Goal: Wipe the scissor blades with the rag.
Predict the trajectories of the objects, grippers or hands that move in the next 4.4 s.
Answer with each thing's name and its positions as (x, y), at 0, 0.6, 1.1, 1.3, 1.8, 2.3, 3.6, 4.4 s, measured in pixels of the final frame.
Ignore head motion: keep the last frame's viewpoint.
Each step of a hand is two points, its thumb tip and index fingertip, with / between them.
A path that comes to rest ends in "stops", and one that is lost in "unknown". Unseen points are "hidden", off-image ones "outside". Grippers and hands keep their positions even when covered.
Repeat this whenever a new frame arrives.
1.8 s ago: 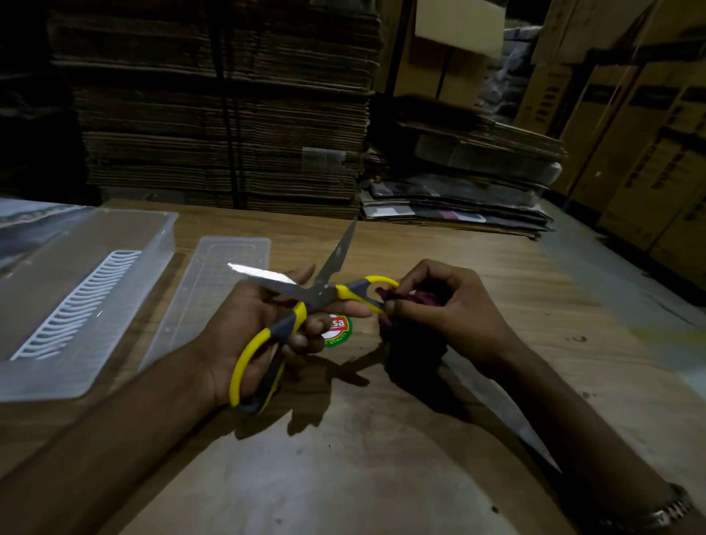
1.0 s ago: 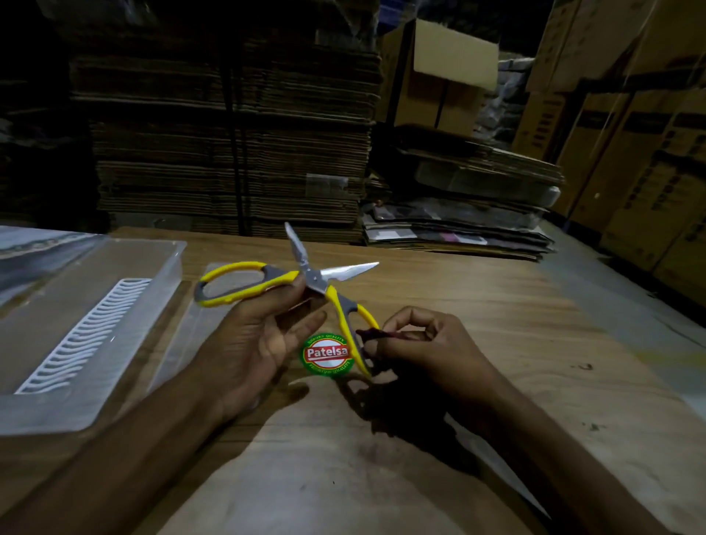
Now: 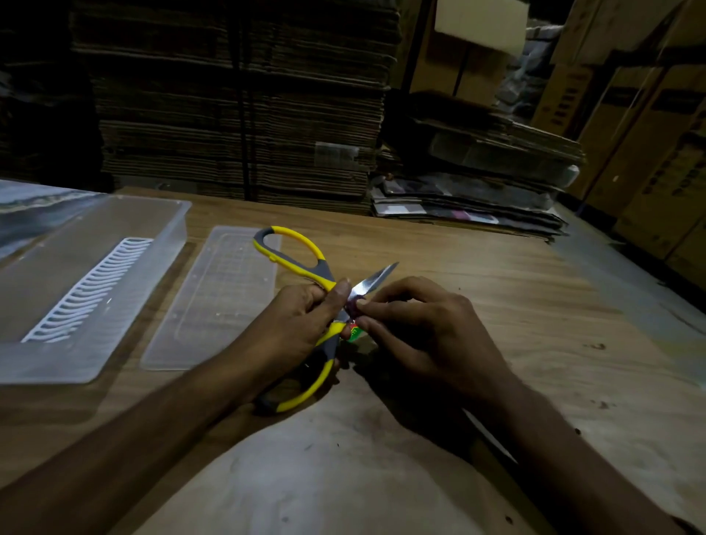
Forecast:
yellow and grey scissors: (343, 306) (347, 312) (347, 318) (349, 320) (351, 322) (350, 323) (344, 309) (337, 296)
dark maroon rag: (403, 336) (410, 337) (421, 354) (429, 354) (444, 380) (423, 361) (414, 331) (424, 345)
left hand: (350, 276)/(349, 330) (364, 284)/(344, 331) (357, 291)/(342, 336) (363, 293)/(345, 335) (377, 297)/(348, 340) (373, 297)/(340, 342) (354, 282)/(353, 324) (343, 276)/(358, 307)
right hand: (369, 323)/(358, 302) (383, 331)/(373, 319) (397, 358)/(391, 352) (396, 340)/(390, 333) (403, 364)/(399, 359) (376, 338)/(375, 333) (381, 306)/(376, 302) (369, 335)/(377, 345)

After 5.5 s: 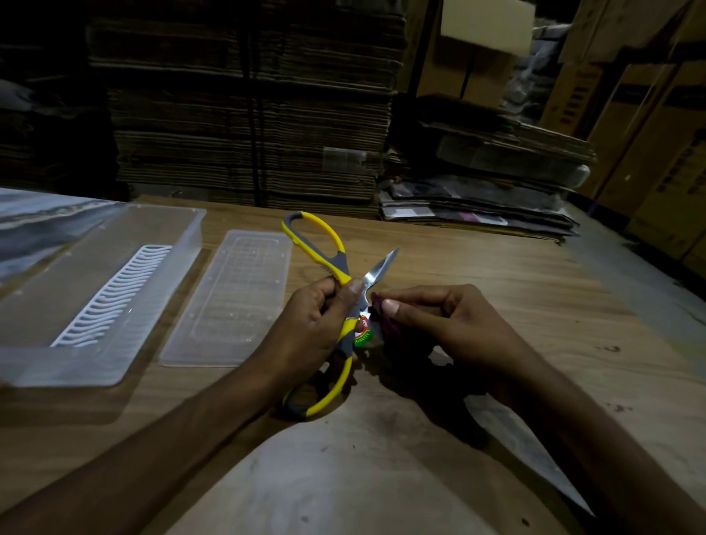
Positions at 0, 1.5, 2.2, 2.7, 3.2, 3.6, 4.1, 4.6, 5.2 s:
yellow and grey scissors: (354, 302) (367, 317) (362, 315) (355, 307) (356, 308) (357, 313) (359, 313) (350, 300) (355, 307)
dark maroon rag: (410, 333) (429, 350) (425, 344) (422, 338) (413, 337) (420, 342) (423, 352) (455, 335) (414, 336)
left hand: (360, 278)/(365, 307) (369, 296)/(371, 328) (368, 292)/(370, 326) (359, 283)/(365, 314) (362, 285)/(365, 317) (364, 289)/(364, 321) (361, 292)/(360, 323) (358, 273)/(355, 305) (358, 284)/(359, 314)
right hand: (394, 307)/(380, 292) (384, 328)/(391, 340) (391, 319)/(386, 308) (388, 311)/(392, 306) (397, 320)/(382, 297) (364, 325)/(373, 330) (376, 349)/(394, 356) (423, 286)/(417, 307) (367, 325)/(367, 328)

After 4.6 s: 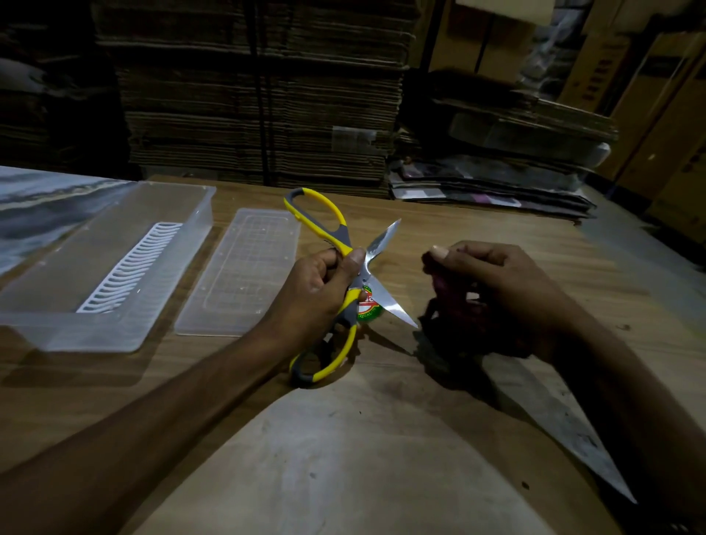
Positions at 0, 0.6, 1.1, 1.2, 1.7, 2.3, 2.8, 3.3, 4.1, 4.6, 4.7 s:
yellow and grey scissors: (357, 275) (363, 281) (358, 275) (353, 273) (355, 270) (365, 280) (361, 271) (370, 278) (377, 281) (380, 288) (379, 289)
dark maroon rag: (461, 309) (420, 310) (437, 325) (448, 335) (448, 309) (419, 307) (467, 306) (404, 283) (419, 284) (431, 301) (433, 300)
left hand: (365, 248)/(362, 280) (365, 259)/(366, 288) (358, 253)/(362, 283) (354, 249)/(362, 277) (355, 245)/(363, 273) (365, 257)/(364, 288) (358, 247)/(371, 274) (378, 274)/(390, 279) (383, 280)/(383, 293) (388, 283)/(376, 302) (383, 282)/(373, 299)
right hand: (431, 260)/(424, 282) (374, 299)/(375, 303) (404, 319)/(416, 334) (414, 317)/(423, 333) (439, 259)/(424, 260) (377, 295)/(380, 306) (441, 275)/(431, 284) (397, 272)/(399, 259) (407, 261)/(413, 265) (427, 248)/(435, 253) (428, 249)/(435, 252)

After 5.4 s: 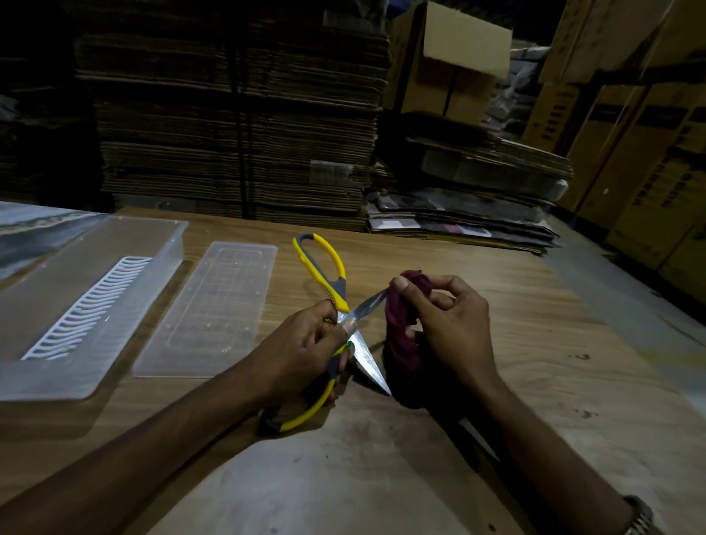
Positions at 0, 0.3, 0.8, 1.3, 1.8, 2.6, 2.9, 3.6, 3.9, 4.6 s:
dark maroon rag: (406, 336) (385, 331) (390, 327) (398, 320) (381, 317) (370, 319) (406, 312) (411, 312) (387, 313) (405, 308)
left hand: (351, 318)/(345, 333) (356, 327)/(350, 333) (362, 342)/(357, 325) (358, 343)/(349, 333) (359, 349)/(351, 340) (365, 351)/(358, 334) stops
right hand: (391, 288)/(403, 290) (369, 302)/(381, 300) (366, 309)/(390, 298) (383, 302)/(397, 291) (377, 309)/(376, 288) (374, 324)/(369, 290) (404, 292)/(411, 264) (406, 289)/(416, 268) (384, 308)/(385, 279) (404, 296)/(406, 268)

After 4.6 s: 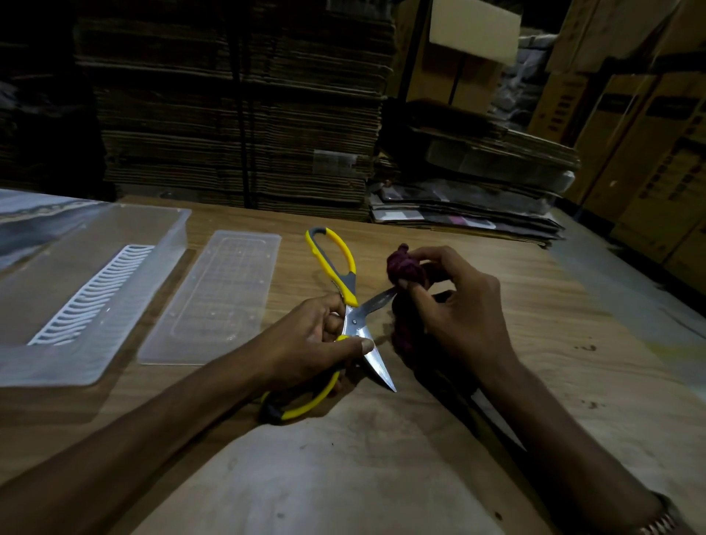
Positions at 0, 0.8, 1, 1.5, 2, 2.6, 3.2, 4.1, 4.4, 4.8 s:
dark maroon rag: (410, 298) (420, 298) (392, 302) (420, 304) (393, 307) (392, 305) (397, 300) (411, 301) (387, 303) (385, 305)
left hand: (368, 342)/(356, 329) (368, 339)/(357, 324) (369, 341)/(366, 320) (368, 337)/(355, 327) (370, 340)/(360, 326) (373, 342)/(362, 323) (371, 337)/(361, 320) (372, 341)/(357, 325) (368, 339)/(364, 317) (368, 340)/(361, 321)
right hand: (409, 285)/(412, 257) (417, 281)/(425, 252) (386, 304)/(387, 271) (420, 282)/(424, 258) (391, 303)/(388, 277) (385, 300)/(386, 274) (392, 299)/(392, 269) (404, 291)/(405, 265) (383, 302)/(380, 279) (380, 310)/(374, 286)

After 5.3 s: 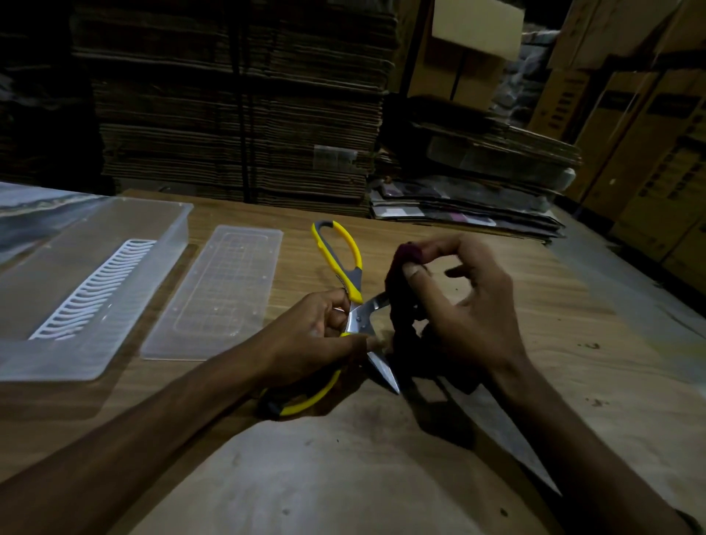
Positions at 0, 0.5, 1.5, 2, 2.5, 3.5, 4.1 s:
yellow and grey scissors: (357, 319) (365, 329) (360, 327) (338, 299) (339, 304) (339, 298) (343, 304)
dark maroon rag: (408, 298) (406, 307) (398, 307) (427, 322) (388, 325) (387, 336) (387, 345)
left hand: (378, 340)/(365, 320) (371, 352)/(370, 333) (369, 352)/(367, 330) (340, 274)/(352, 300) (346, 281)/(360, 300) (341, 271)/(352, 294) (348, 272)/(360, 295)
right hand: (412, 269)/(420, 258) (388, 311)/(385, 289) (386, 309)/(391, 295) (419, 268)/(416, 284) (355, 319)/(351, 325) (364, 315)/(360, 345) (365, 307)/(353, 343)

